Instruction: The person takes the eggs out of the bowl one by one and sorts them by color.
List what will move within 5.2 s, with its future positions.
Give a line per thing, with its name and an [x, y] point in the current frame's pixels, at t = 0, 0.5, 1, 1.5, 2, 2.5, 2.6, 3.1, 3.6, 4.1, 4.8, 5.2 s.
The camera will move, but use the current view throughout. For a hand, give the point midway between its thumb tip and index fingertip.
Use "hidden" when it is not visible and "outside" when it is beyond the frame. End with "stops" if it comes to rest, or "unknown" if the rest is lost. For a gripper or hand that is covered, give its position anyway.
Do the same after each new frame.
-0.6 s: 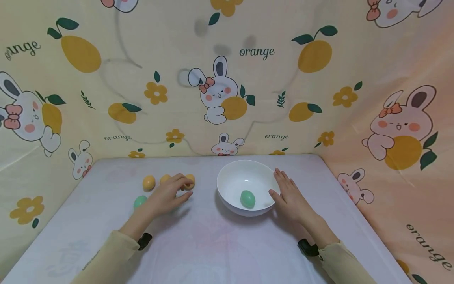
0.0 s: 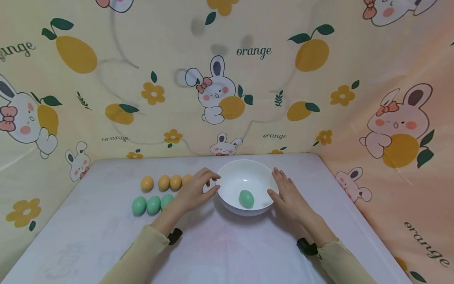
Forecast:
green egg: [246, 199] [246, 199] [246, 199] [247, 198] [249, 197] [249, 193] [250, 193] [249, 188] [244, 181] [230, 178] [206, 183] [197, 190]
left hand: [224, 183] [244, 185] [253, 191] [257, 197] [257, 198] [258, 195] [258, 194] [257, 188] [251, 182] [237, 179] [213, 183] [204, 190]

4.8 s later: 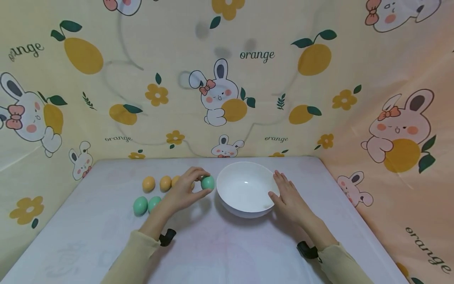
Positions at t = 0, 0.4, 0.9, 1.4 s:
green egg: [208, 184] [198, 191] [188, 200] [183, 202]
left hand: [215, 184] [206, 191] [195, 200] [191, 203]

